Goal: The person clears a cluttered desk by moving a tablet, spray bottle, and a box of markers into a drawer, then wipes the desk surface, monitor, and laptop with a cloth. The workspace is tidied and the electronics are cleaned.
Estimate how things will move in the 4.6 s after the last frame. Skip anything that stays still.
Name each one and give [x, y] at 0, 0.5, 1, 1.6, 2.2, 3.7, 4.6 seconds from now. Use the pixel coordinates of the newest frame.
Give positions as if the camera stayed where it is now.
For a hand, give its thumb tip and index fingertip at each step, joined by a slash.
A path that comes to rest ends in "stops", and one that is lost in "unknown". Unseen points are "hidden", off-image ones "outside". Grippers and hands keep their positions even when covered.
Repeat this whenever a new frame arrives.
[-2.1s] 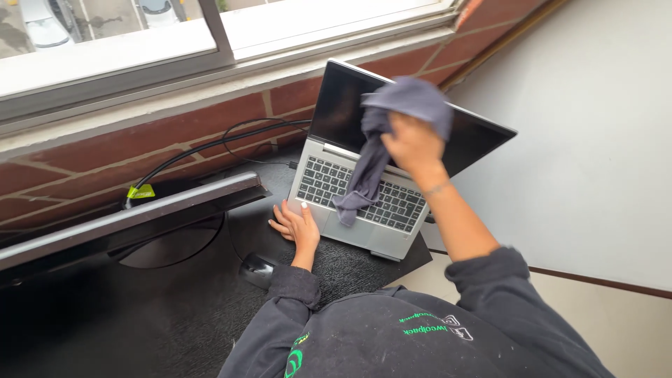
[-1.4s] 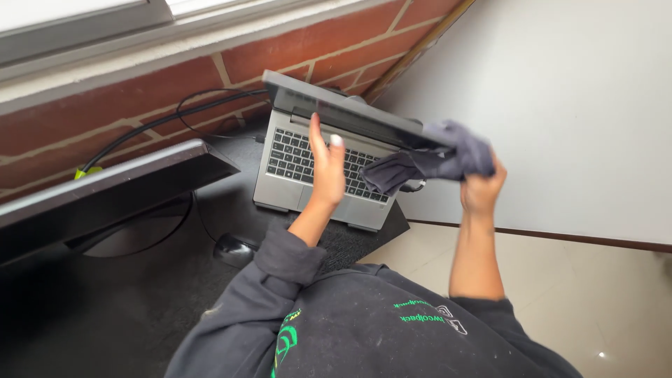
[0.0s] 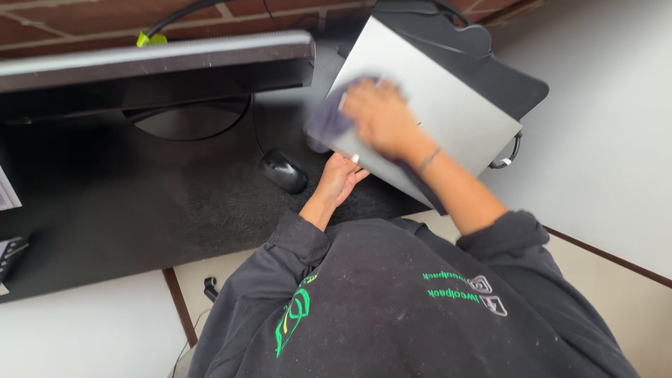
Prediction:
purple-gray cleaning cloth: [338, 113] [378, 144] [442, 152] [427, 167] [361, 142] [376, 132] [335, 125]
left hand: [357, 151]/[357, 135] [361, 164]/[360, 143] [407, 185]/[363, 138] [418, 177]/[424, 148] [317, 123]/[316, 116] [319, 126]/[320, 123] [318, 127]/[319, 121]
right hand: [357, 121]/[341, 100] [394, 173]/[383, 154] [461, 156]/[455, 134] [417, 200]/[425, 184] [375, 152]/[365, 144] [376, 139]/[366, 129] [344, 140]/[339, 131]

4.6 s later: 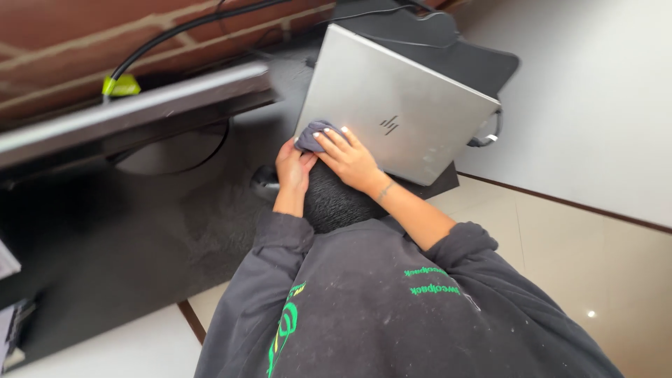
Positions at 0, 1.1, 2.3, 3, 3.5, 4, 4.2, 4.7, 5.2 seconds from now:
purple-gray cleaning cloth: [314, 135] [477, 89] [447, 137] [351, 142] [351, 100] [470, 85] [452, 65] [515, 130] [415, 170]
silver HP laptop: [395, 105] [379, 102] [384, 104] [395, 105] [394, 111] [379, 110] [378, 112] [377, 114] [384, 106]
right hand: [326, 149]/[319, 141] [465, 115]/[465, 94] [437, 148]/[436, 140] [335, 156]/[327, 151] [341, 102]/[332, 95] [404, 52]/[403, 51] [383, 43]/[379, 41] [541, 112]/[527, 121] [397, 176]/[396, 171]

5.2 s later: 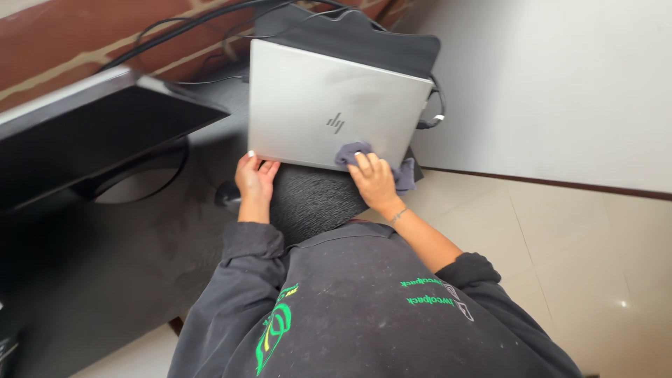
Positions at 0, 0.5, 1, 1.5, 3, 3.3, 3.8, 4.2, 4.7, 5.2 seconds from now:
purple-gray cleaning cloth: [368, 161] [359, 156] [419, 47] [280, 32] [387, 84] outside [415, 76] [303, 2] [408, 49] [389, 109]
silver HP laptop: [338, 108] [339, 109] [337, 79] [344, 70] stops
left hand: [251, 152]/[251, 150] [271, 163]/[263, 153] [273, 157]/[267, 145] [300, 150]/[249, 130] [302, 163]/[254, 119] [307, 155]/[251, 113] [307, 152]/[251, 114] [304, 145]/[251, 115] [297, 139]/[251, 115] [295, 137]/[251, 115]
right hand: [353, 169]/[350, 165] [349, 167]/[347, 159] outside [286, 60]/[281, 49] [394, 100]/[389, 104] outside [383, 87]/[384, 87] [274, 26]/[268, 18] [447, 22]/outside [426, 103]/[427, 90]

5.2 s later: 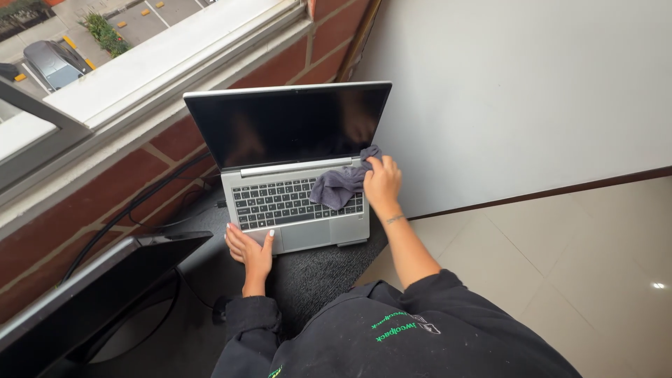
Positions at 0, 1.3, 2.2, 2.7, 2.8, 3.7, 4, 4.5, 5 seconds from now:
purple-gray cleaning cloth: [344, 184] [404, 167] [364, 207] [365, 252] [352, 264] [378, 259] [328, 269] [346, 293] [319, 288]
left hand: [273, 231]/[230, 224] [270, 230]/[231, 225] [270, 232]/[230, 224] [268, 235]/[230, 224] [267, 236]/[230, 225] [360, 282]/[335, 270] [347, 335]/[318, 341] outside [296, 335]/[265, 340]
right hand: [372, 170]/[369, 161] [413, 152]/[411, 165] [371, 201]/[364, 186] [381, 255]/[384, 233] [360, 267]/[367, 245] [371, 272]/[358, 262] [321, 284]/[303, 274] [336, 309]/[324, 318] [313, 296]/[289, 296]

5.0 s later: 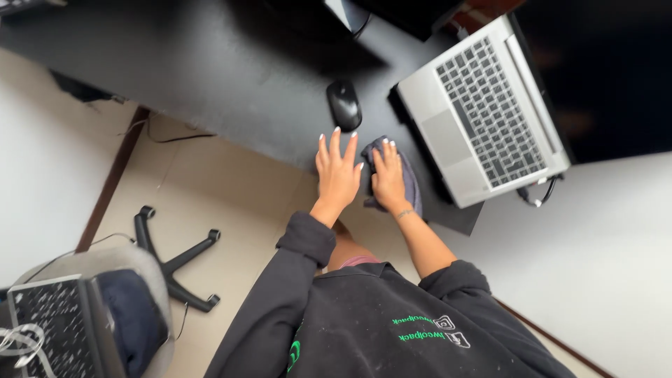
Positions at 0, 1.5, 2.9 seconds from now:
purple-gray cleaning cloth: [393, 176] [390, 204] [73, 94]
left hand: [359, 166]/[352, 136] [299, 215]/[281, 195] [132, 179]/[118, 170]
right hand: [380, 174]/[375, 150] [366, 208]/[355, 197] [67, 108]/[69, 119]

